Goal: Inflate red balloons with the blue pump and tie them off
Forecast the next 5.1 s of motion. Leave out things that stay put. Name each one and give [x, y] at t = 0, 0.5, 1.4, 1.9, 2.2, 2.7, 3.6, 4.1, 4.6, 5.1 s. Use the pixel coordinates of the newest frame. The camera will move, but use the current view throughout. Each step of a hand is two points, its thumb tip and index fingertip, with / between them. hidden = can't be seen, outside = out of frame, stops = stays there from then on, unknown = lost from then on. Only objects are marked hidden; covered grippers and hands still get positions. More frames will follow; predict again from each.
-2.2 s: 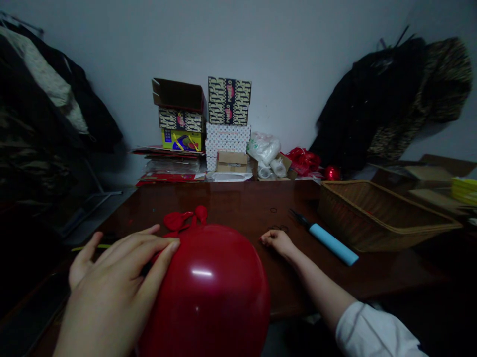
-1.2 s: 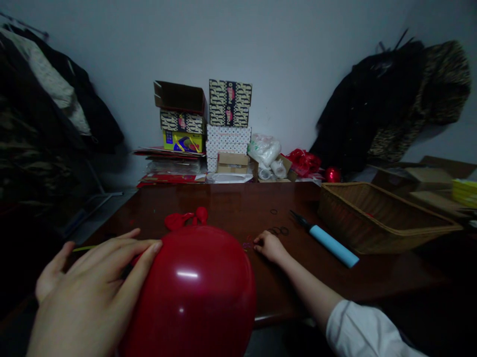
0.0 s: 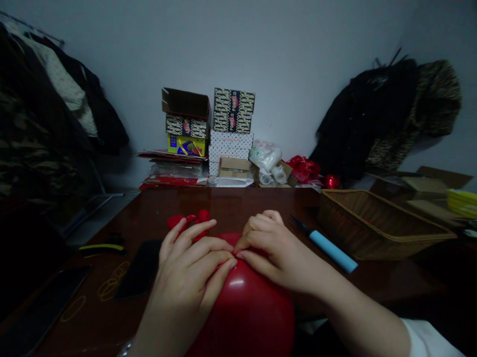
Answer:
inflated red balloon: [240, 301] [243, 305] [252, 311] [258, 312] [252, 309] [246, 306] [247, 308] [244, 308] [247, 310] [244, 316]
small red rubber band: [234, 254] [239, 261] [234, 239] [244, 246] [251, 253] [239, 265] [234, 266] hidden hidden hidden
left hand: [226, 261]/[236, 260] [231, 264]/[239, 267] [246, 266]/[251, 273] [248, 268]/[253, 268] [239, 263]/[244, 263] [226, 273]/[228, 269] [226, 277]/[228, 272] [212, 272]/[224, 257] [232, 276]/[247, 275] [231, 284]/[243, 290]
right hand: [241, 253]/[238, 256] [246, 263]/[245, 267] [234, 243]/[230, 233] [239, 256]/[228, 237] [245, 275]/[235, 235] [235, 289]/[225, 250] [240, 272]/[235, 276] [242, 277]/[234, 282] [245, 280]/[235, 286] [242, 288]/[233, 295]

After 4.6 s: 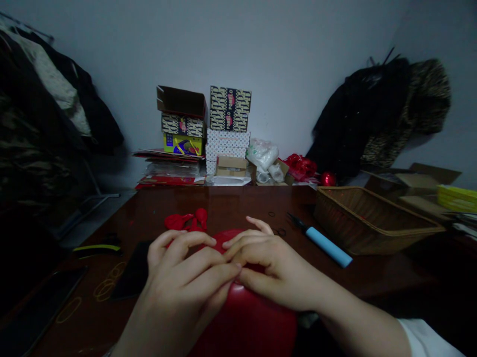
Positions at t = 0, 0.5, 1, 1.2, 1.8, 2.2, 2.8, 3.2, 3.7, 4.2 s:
inflated red balloon: [240, 302] [238, 309] [242, 315] [241, 317] [246, 315] [246, 314] [246, 313] [246, 305] stops
small red rubber band: hidden hidden hidden hidden hidden hidden hidden [230, 266] [234, 263] [217, 236]
left hand: [226, 270]/[241, 269] [225, 278]/[236, 284] [229, 286]/[238, 292] [230, 290]/[236, 296] [227, 296]/[235, 298] [241, 284]/[250, 281] [229, 279]/[241, 291] [215, 273]/[207, 291] [231, 273]/[228, 295] [219, 251]/[223, 223]
right hand: [238, 274]/[228, 280] [236, 283]/[227, 289] [240, 291]/[235, 298] [238, 295]/[237, 302] [246, 294]/[242, 295] [243, 285]/[241, 288] [241, 286]/[239, 287] [255, 264]/[252, 262] [255, 261]/[251, 259] [243, 264]/[238, 263]

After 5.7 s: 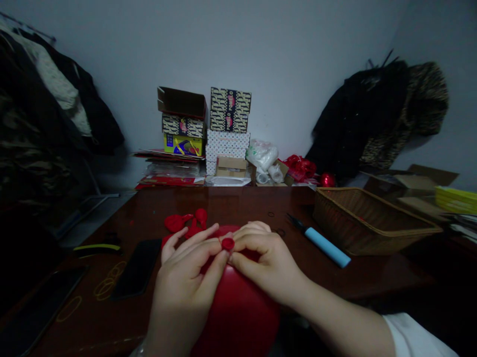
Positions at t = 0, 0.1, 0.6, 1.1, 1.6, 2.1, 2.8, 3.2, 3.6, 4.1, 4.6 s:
inflated red balloon: [230, 297] [230, 298] [231, 295] [235, 298] [236, 304] [239, 306] [249, 308] [246, 304] [224, 294] stops
small red rubber band: hidden hidden hidden hidden hidden [240, 256] [242, 236] [241, 226] [240, 244] hidden hidden
left hand: [223, 255]/[229, 250] [221, 253]/[227, 248] [221, 254]/[228, 250] [228, 266]/[235, 272] [232, 270]/[240, 277] [224, 260]/[232, 261] [226, 256]/[234, 253] [228, 261]/[238, 257] [220, 256]/[228, 253] [219, 252]/[227, 249] [220, 252]/[224, 260]
right hand: [230, 256]/[227, 260] [230, 256]/[226, 258] [230, 257]/[238, 244] [242, 253]/[229, 252] [245, 262]/[244, 269] [241, 279]/[271, 274] [255, 250]/[235, 231] [240, 229]/[232, 218] [233, 256]/[229, 231] [229, 256]/[227, 234] [226, 256]/[223, 243]

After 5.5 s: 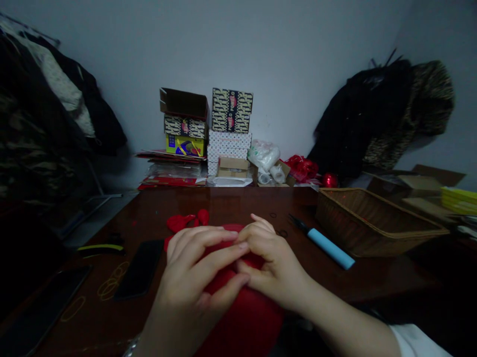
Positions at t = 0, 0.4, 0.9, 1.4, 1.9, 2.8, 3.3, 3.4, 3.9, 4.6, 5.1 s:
inflated red balloon: [233, 299] [230, 298] [233, 304] [239, 306] [244, 304] [246, 303] [270, 321] [267, 319] [255, 315] [236, 295] [243, 290]
left hand: [234, 267]/[241, 248] [221, 264]/[231, 263] [228, 272]/[239, 275] [227, 290]/[239, 297] [241, 271]/[255, 277] [225, 292]/[239, 305] [227, 291]/[236, 309] [230, 290]/[240, 309] [227, 269]/[238, 276] [235, 264]/[237, 266] [225, 254]/[228, 252]
right hand: [237, 263]/[237, 265] [237, 267]/[235, 267] [241, 278]/[240, 277] [246, 288]/[245, 286] [254, 282]/[254, 280] [257, 294]/[257, 288] [257, 280]/[254, 273] [256, 279]/[254, 272] [247, 268]/[246, 267] [244, 263]/[238, 267] [240, 257]/[235, 255]

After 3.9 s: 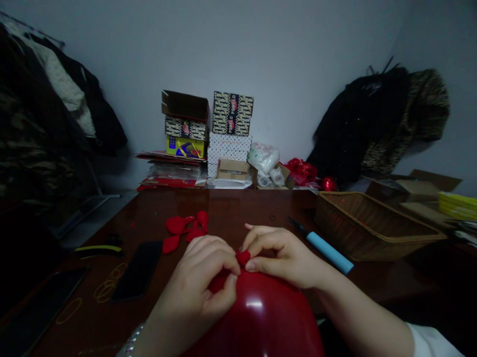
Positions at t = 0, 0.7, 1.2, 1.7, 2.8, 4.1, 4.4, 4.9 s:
inflated red balloon: [255, 317] [237, 296] [243, 292] [245, 284] [240, 264] [258, 234] [271, 231] [295, 232]
left hand: [227, 271]/[238, 278] [235, 266]/[237, 268] [225, 256]/[228, 254] [224, 256]/[222, 254] [185, 232]/[175, 230] [227, 259]/[196, 207] [254, 270]/[251, 223] [290, 265]/[294, 227]
right hand: [247, 271]/[246, 269] [244, 265]/[238, 269] [240, 259]/[235, 257] [234, 258]/[232, 252] [308, 298]/[302, 229] [281, 288]/[326, 234] [292, 276]/[335, 239] [328, 275]/[371, 242]

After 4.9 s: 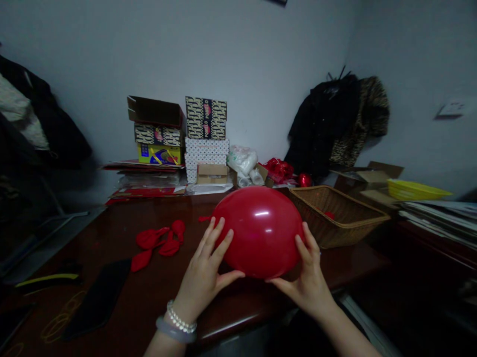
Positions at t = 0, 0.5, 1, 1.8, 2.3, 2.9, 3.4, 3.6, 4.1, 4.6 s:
inflated red balloon: [257, 233] [305, 218] [347, 189] [346, 192] [343, 197] [340, 200] stops
left hand: [238, 268]/[234, 232] [306, 241]/[305, 208] [351, 207]/[356, 179] [355, 202]/[352, 176] [349, 203]/[347, 180] [322, 221]/[319, 198] [258, 252]/[254, 227] [233, 266]/[229, 240] [200, 256]/[195, 250] [190, 251]/[183, 248]
right hand: [273, 271]/[298, 237] [339, 249]/[372, 218] [380, 215]/[422, 186] [371, 208]/[401, 182] [372, 207]/[403, 186] [331, 220]/[347, 201] [269, 248]/[266, 226] [246, 264]/[241, 238] [235, 278]/[226, 252] [233, 282]/[221, 259]

